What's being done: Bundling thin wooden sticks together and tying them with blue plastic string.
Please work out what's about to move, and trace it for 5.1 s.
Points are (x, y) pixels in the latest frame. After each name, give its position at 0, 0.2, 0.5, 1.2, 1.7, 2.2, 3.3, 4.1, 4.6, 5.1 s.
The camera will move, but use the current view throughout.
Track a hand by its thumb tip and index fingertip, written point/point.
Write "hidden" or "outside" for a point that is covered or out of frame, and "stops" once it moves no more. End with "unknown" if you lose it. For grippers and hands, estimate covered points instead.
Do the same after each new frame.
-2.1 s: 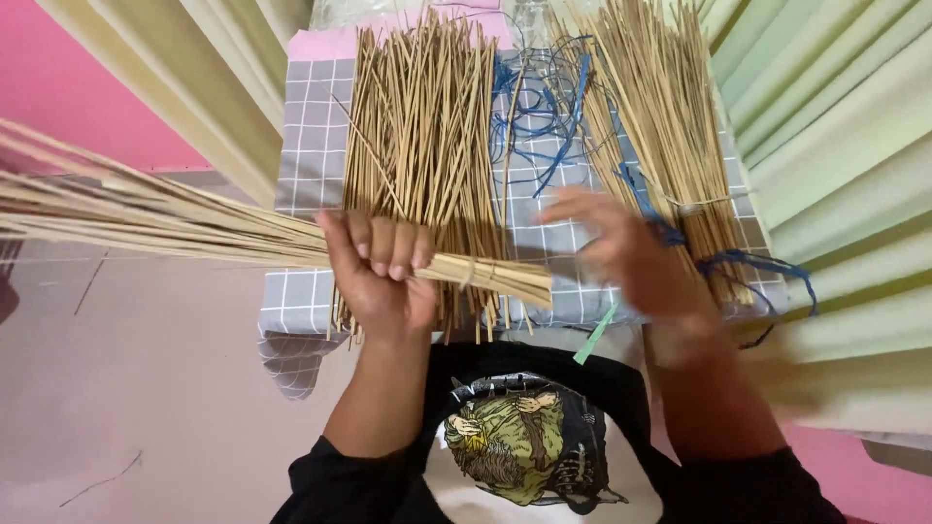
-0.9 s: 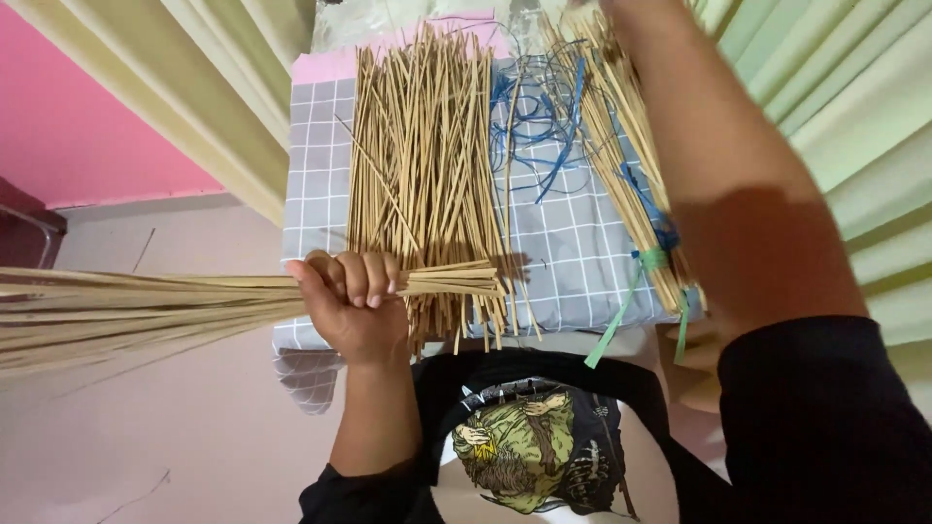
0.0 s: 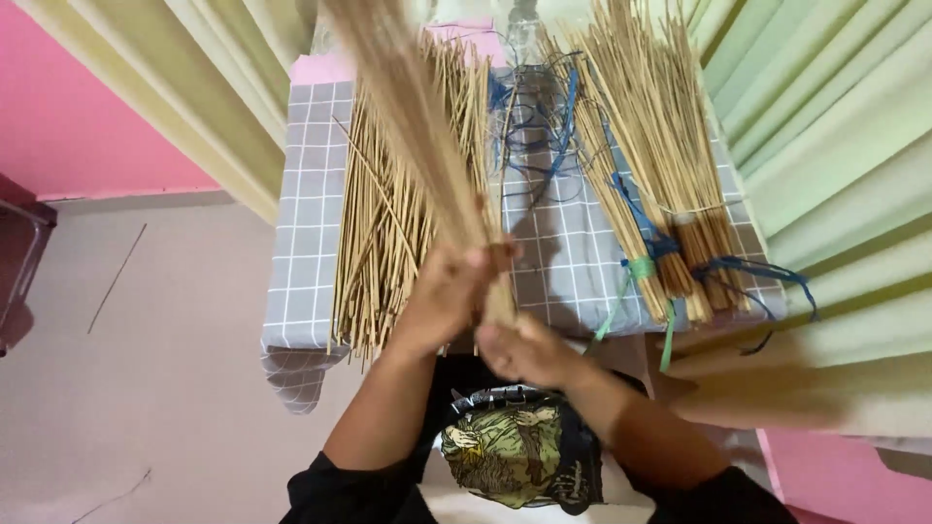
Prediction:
bundle of thin wooden sticks: (425, 146) (509, 148) (518, 150) (577, 133) (583, 139) (577, 152) (592, 157) (596, 150) (590, 149) (585, 135)
left hand: (485, 228)/(520, 237) (514, 259)/(525, 252) (509, 254)/(508, 283) (462, 239)/(474, 265) (448, 252)/(433, 263) (537, 306)/(534, 285) (527, 296)/(530, 285) (532, 307)/(533, 288) (474, 275)/(479, 258) (410, 249)/(409, 241)
right hand: (489, 324)/(489, 350) (510, 274)/(506, 302) (509, 268)/(495, 280) (534, 251)/(529, 261) (551, 266)/(546, 270) (551, 285)/(550, 271) (532, 272)/(538, 265) (529, 271)/(534, 262) (540, 271)/(543, 260) (529, 272)/(532, 257)

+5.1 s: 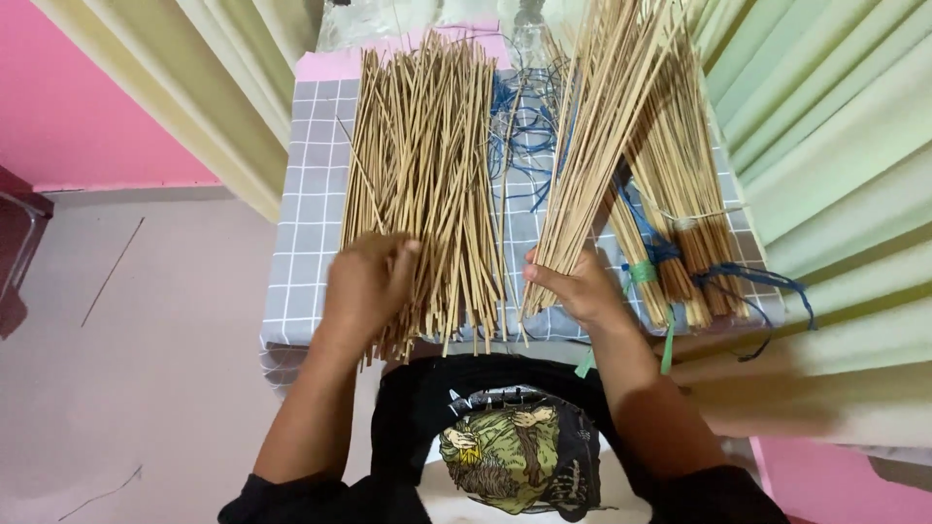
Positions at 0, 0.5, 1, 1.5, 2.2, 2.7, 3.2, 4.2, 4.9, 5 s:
bundle of thin wooden sticks: (593, 141) (565, 142) (591, 151) (561, 144) (578, 160) (617, 155) (611, 161) (581, 169) (606, 164) (598, 161)
left hand: (415, 250)/(414, 242) (472, 296)/(484, 279) (336, 275)/(337, 268) (496, 304)/(489, 275) (503, 271)/(503, 259) (312, 221)/(323, 219) (340, 263)/(337, 260) (523, 279)/(528, 279) (350, 227)/(347, 226) (402, 239)/(401, 241)
right hand: (533, 276)/(536, 261) (507, 272)/(510, 260) (527, 265)/(529, 257) (507, 283)/(510, 266) (500, 285)/(503, 274) (534, 256)/(531, 259) (541, 253)/(539, 260) (512, 302)/(519, 280) (529, 268)/(533, 255) (520, 273)/(527, 257)

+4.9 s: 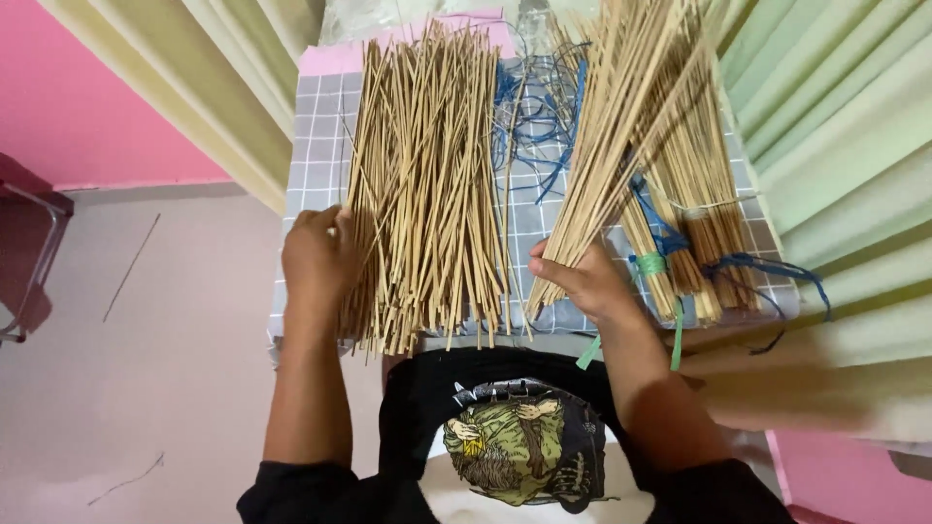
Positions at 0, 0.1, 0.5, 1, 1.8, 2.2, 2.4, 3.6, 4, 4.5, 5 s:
bundle of thin wooden sticks: (609, 153) (600, 150) (587, 152) (606, 149) (560, 158) (579, 154) (615, 153) (607, 153) (606, 153) (601, 156) (584, 157)
thin wooden stick: hidden hidden hidden hidden hidden hidden hidden (341, 151) (345, 174) hidden hidden
left hand: (350, 222)/(348, 221) (401, 234)/(400, 236) (515, 307)/(521, 289) (327, 246)/(327, 248) (513, 263)/(521, 259) (456, 244)/(465, 243) (335, 215)/(339, 214) (365, 245)/(371, 246) (322, 254)/(330, 256) (380, 271)/(384, 244) (515, 309)/(526, 301)
right hand: (530, 261)/(535, 247) (521, 267)/(528, 250) (521, 273)/(527, 264) (536, 251)/(542, 249) (506, 293)/(503, 266) (519, 276)/(523, 270) (538, 253)/(542, 249) (530, 252)/(534, 250) (530, 252)/(537, 249) (529, 258)/(534, 244) (525, 267)/(525, 252)

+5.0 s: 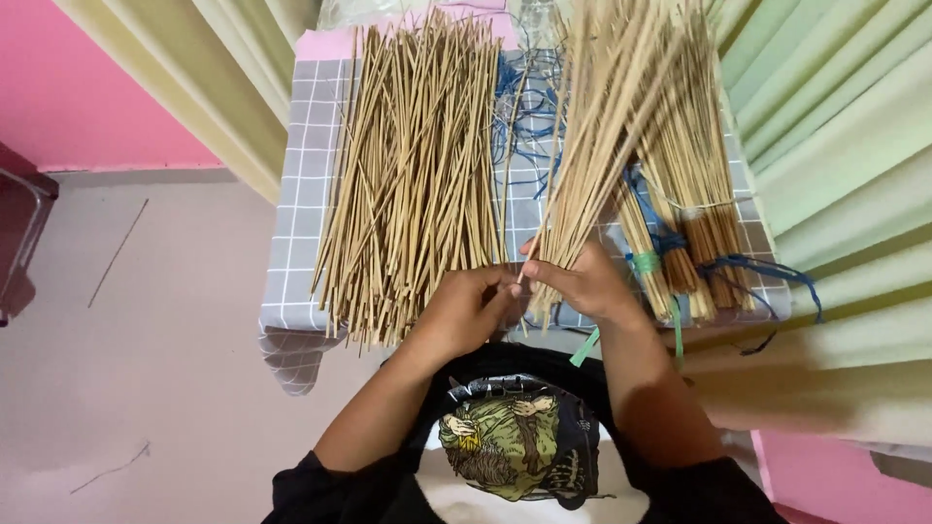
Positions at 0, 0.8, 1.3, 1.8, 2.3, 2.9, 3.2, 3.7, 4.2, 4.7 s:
bundle of thin wooden sticks: (588, 150) (593, 147) (604, 149) (616, 147) (610, 149) (585, 151) (628, 147) (600, 148) (552, 160) (594, 148)
left hand: (515, 302)/(526, 295) (439, 265)/(436, 261) (496, 291)/(507, 274) (338, 240)/(339, 232) (352, 242)/(352, 241) (487, 297)/(495, 291) (334, 234)/(335, 239) (492, 292)/(495, 278) (497, 251)/(502, 252) (339, 243)/(336, 250)
right hand: (525, 260)/(526, 246) (533, 261)/(533, 250) (521, 260)/(524, 244) (535, 248)/(537, 228) (534, 249)/(536, 232) (509, 268)/(514, 253) (536, 240)/(537, 233) (515, 256)/(522, 239) (508, 295)/(517, 287) (525, 266)/(541, 260)

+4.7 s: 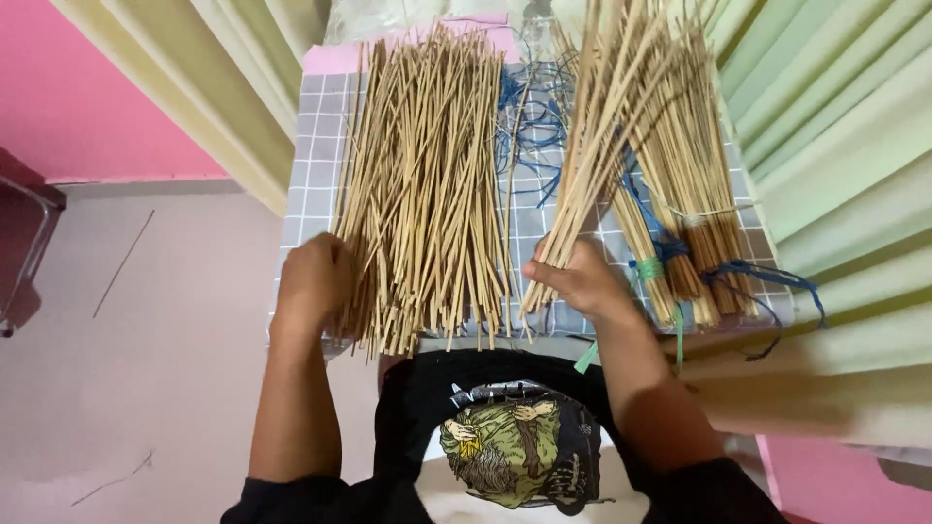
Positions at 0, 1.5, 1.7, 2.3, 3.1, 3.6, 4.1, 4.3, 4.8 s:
bundle of thin wooden sticks: (594, 153) (617, 166) (623, 168) (579, 170) (601, 134) (590, 137) (542, 153) (532, 154) (607, 149)
left hand: (345, 248)/(342, 255) (326, 190)/(326, 192) (354, 245)/(353, 248) (474, 230)/(493, 242) (322, 177)/(324, 165) (344, 208)/(330, 208) (462, 251)/(460, 237) (505, 255)/(512, 248) (374, 211)/(376, 220)
right hand: (528, 269)/(543, 263) (552, 243)/(548, 243) (541, 244)/(535, 243) (515, 277)/(505, 274) (560, 229)/(545, 222) (564, 228)/(554, 213) (532, 249)/(520, 250) (513, 259)/(500, 266) (565, 226)/(557, 230)

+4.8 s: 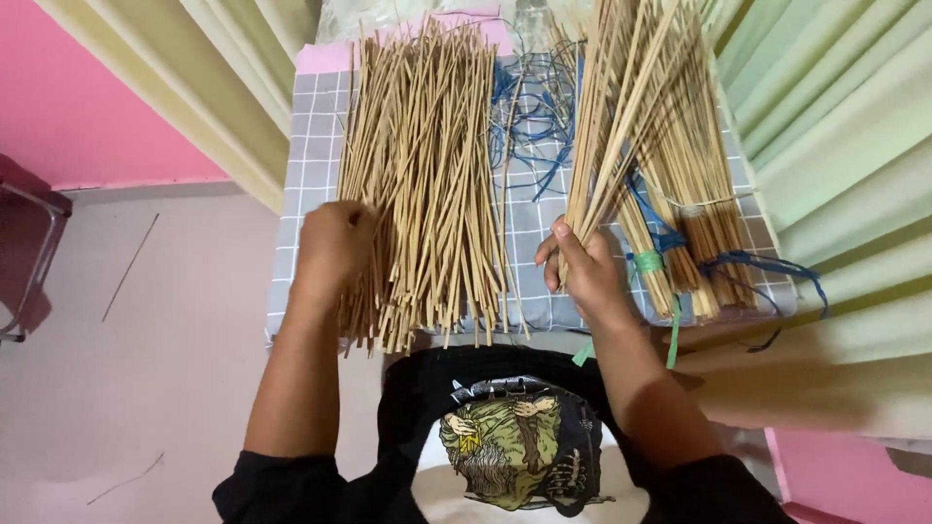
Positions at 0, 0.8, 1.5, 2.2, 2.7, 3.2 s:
bundle of thin wooden sticks: (604, 146) (555, 161) (580, 155) (608, 154) (565, 156) (551, 162)
thin wooden stick: hidden hidden hidden (556, 133) (520, 143) (397, 132)
left hand: (372, 212)/(374, 221) (510, 288)/(512, 290) (382, 246)/(379, 242) (343, 229)/(345, 235) (482, 273)/(485, 256) (436, 213)/(452, 225)
right hand: (564, 224)/(555, 228) (535, 259)/(534, 264) (526, 245)/(522, 238) (554, 225)/(538, 236) (520, 250)/(503, 255) (517, 261)/(500, 274)

